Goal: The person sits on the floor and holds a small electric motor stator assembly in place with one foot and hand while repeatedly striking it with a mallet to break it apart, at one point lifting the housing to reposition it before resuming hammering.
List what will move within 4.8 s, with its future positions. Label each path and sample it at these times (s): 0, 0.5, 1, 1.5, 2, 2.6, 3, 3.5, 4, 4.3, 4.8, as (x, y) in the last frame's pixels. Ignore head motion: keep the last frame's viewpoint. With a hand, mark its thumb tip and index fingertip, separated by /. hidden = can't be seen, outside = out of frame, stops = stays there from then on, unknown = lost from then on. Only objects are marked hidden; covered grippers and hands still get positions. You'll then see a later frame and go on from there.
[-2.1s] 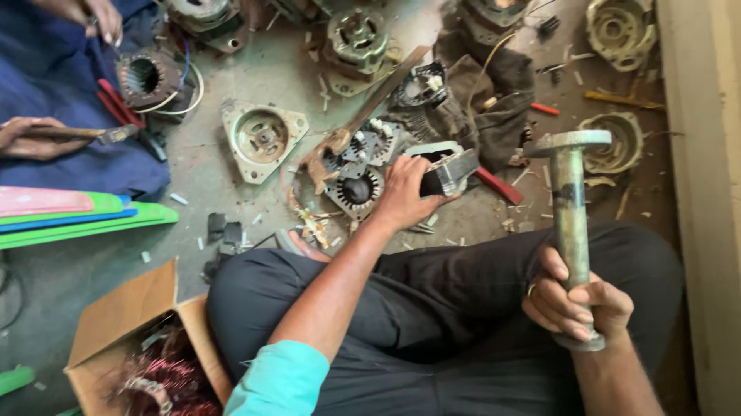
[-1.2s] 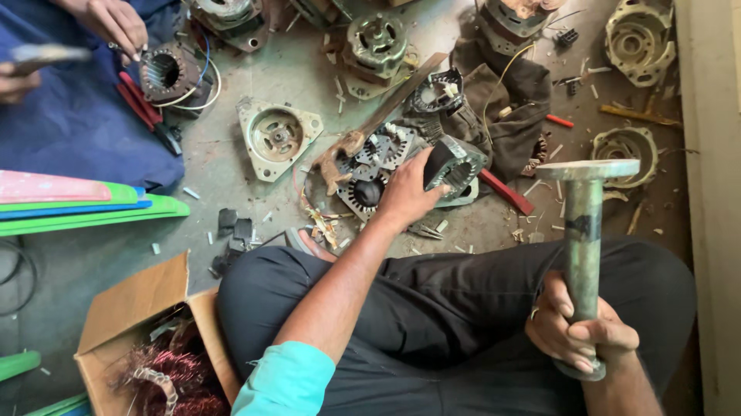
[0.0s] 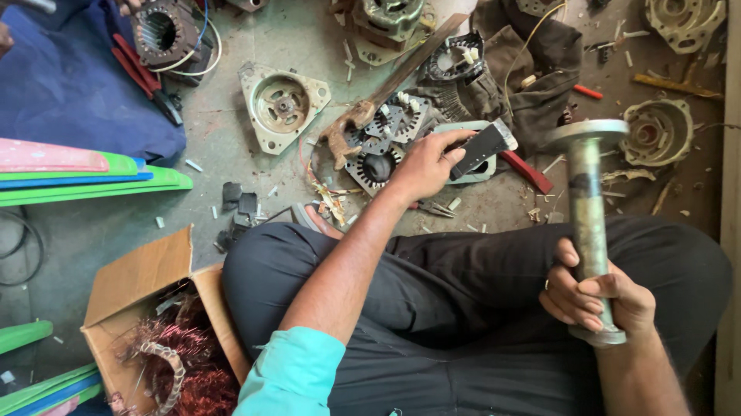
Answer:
steel rod mallet with disc head: (588, 217) (583, 210) (577, 172) (573, 142) (567, 194) (533, 189) (636, 264) (630, 177) (533, 180) (726, 255) (611, 194)
dark laminated stator core: (480, 148) (483, 136) (474, 113) (471, 101) (471, 98) (475, 96) (481, 92) (478, 89) (480, 88) (492, 101) (498, 109)
left hand: (464, 150)/(472, 131) (464, 137)/(471, 121) (453, 100)/(453, 95) (462, 94)/(457, 85) (463, 114)/(454, 75) (450, 122)/(461, 78) (470, 125)/(467, 76) (459, 117)/(464, 71) (447, 118)/(466, 77) (459, 125)/(481, 85) (460, 135)/(483, 91)
right hand: (596, 283)/(575, 262) (578, 267)/(565, 252) (548, 189)/(540, 180) (551, 183)/(544, 173) (536, 238)/(545, 205) (517, 225)/(512, 221) (584, 254)/(547, 277) (583, 217)/(581, 191) (517, 209)/(512, 218) (655, 277)/(639, 233) (579, 229)/(577, 206)

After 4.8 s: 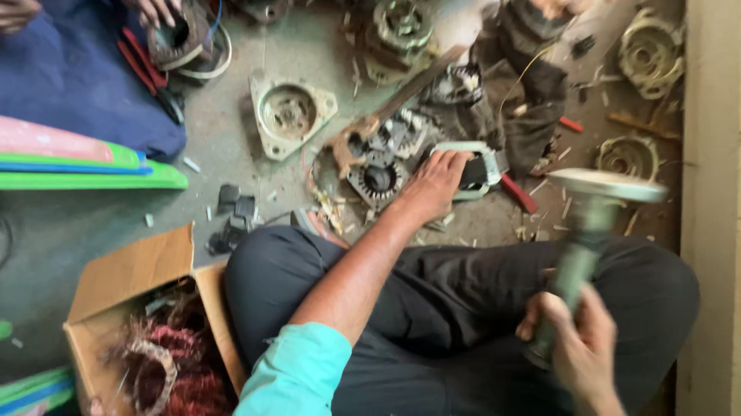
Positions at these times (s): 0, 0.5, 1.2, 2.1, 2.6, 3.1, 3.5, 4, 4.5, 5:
steel rod mallet with disc head: (575, 266) (525, 243) (534, 256) (649, 336) (541, 276) (526, 260) outside (654, 358) (548, 268) (580, 286)
dark laminated stator core: (478, 171) (477, 173) (480, 174) (486, 189) (487, 194) (483, 189) (488, 195) stops
left hand: (444, 191)/(466, 155) (441, 194)/(468, 159) (450, 198)/(467, 162) (450, 206)/(476, 173) (455, 207)/(479, 176) (453, 200)/(476, 176) (458, 202)/(478, 177) stops
right hand: (549, 296)/(546, 273) (509, 272)/(507, 266) (512, 292)/(512, 297) (610, 366)/(603, 325) (528, 311)/(522, 292) (516, 302)/(522, 300) outside/(590, 369) (611, 376)/(608, 333) (531, 313)/(527, 306) (526, 290)/(536, 291)

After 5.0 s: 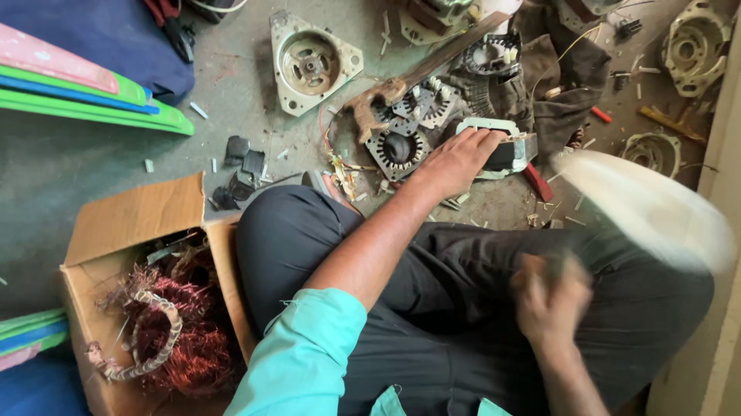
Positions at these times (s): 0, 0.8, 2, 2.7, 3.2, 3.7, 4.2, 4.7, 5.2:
steel rod mallet with disc head: (591, 248) (550, 200) hidden (706, 373) (649, 305) (612, 260) (535, 215) (728, 405) (657, 318)
right hand: (535, 248)/(544, 252) (526, 261)/(535, 253) (598, 294)/(599, 281) (590, 258)/(595, 251) (657, 324)/(605, 304) (555, 300)/(565, 284) (521, 263)/(525, 257) (701, 385)/(680, 344) (565, 315)/(584, 305)

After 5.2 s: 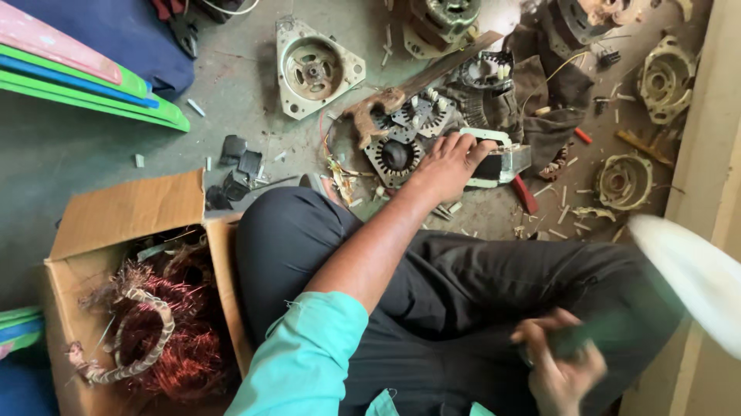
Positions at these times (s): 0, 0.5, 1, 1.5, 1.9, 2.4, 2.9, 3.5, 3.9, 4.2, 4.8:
steel rod mallet with disc head: (625, 321) (514, 237) (692, 403) (609, 361) (704, 363) (583, 299) (513, 261) (634, 334) (661, 366) (681, 390) (616, 363)
right hand: (542, 319)/(559, 310) (484, 286)/(490, 289) (632, 352)/(646, 343) (525, 352)/(529, 337) (595, 281)/(605, 275) (574, 365)/(582, 355) (488, 312)/(493, 304) (551, 289)/(563, 281) (561, 387)/(563, 373) (595, 311)/(610, 304) (649, 378)/(663, 352)

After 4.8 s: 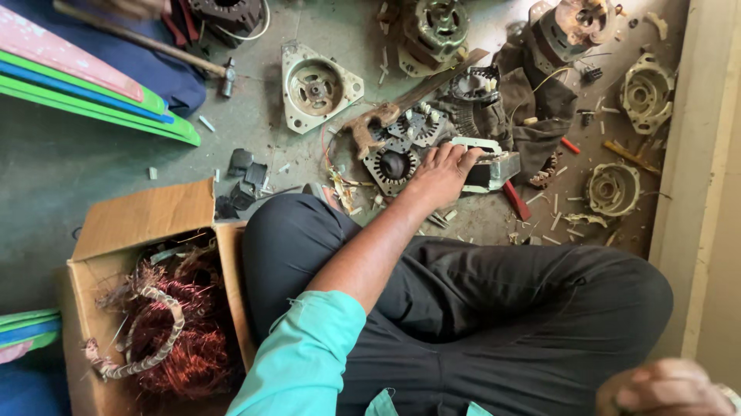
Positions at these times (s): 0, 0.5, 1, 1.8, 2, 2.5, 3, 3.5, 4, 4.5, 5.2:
steel rod mallet with disc head: (604, 358) (557, 340) (506, 243) (507, 258) (637, 403) (511, 254) (659, 405) (657, 397) (509, 255) hidden hidden
left hand: (449, 175)/(478, 146) (453, 174)/(479, 150) (449, 176)/(476, 148) (451, 177)/(483, 150) (456, 176)/(482, 146) (456, 179)/(484, 154) (455, 180)/(483, 152) (457, 180)/(484, 152) (449, 181)/(480, 153) (447, 187)/(477, 153) (442, 198)/(475, 154)
right hand: (637, 371)/(649, 345) (519, 358)/(530, 336) (490, 295)/(500, 297) (489, 313)/(493, 300) (549, 374)/(550, 352) (494, 303)/(496, 297) (589, 337)/(566, 306) (563, 376)/(560, 346) (482, 304)/(487, 291) (594, 341)/(613, 325) (632, 351)/(630, 335)

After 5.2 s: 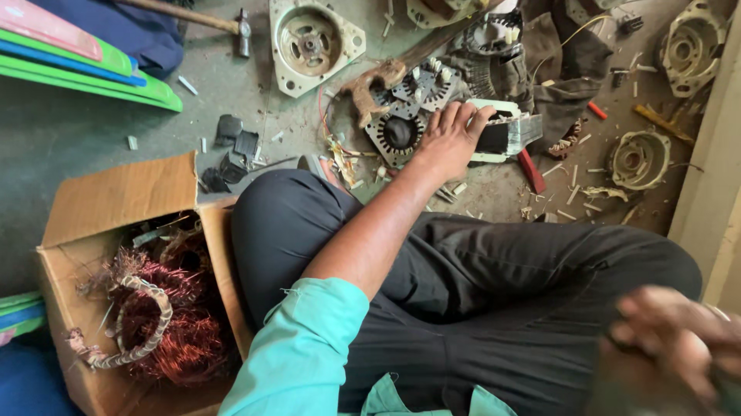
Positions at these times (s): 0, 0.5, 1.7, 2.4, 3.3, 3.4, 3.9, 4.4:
steel rod mallet with disc head: hidden (673, 342) (532, 221) (536, 216) (686, 377) (701, 403) (545, 277) (516, 206)
left hand: (451, 158)/(490, 108) (464, 145)/(491, 110) (466, 138)/(489, 107) (466, 141)/(488, 110) (464, 141)/(485, 112) (463, 141)/(485, 113) stops
right hand: (669, 328)/(667, 310) (585, 331)/(617, 306) (501, 270)/(506, 258) (499, 263)/(506, 254) (607, 345)/(628, 325) (623, 354)/(640, 340) (511, 326)/(515, 299) (505, 249)/(509, 244)

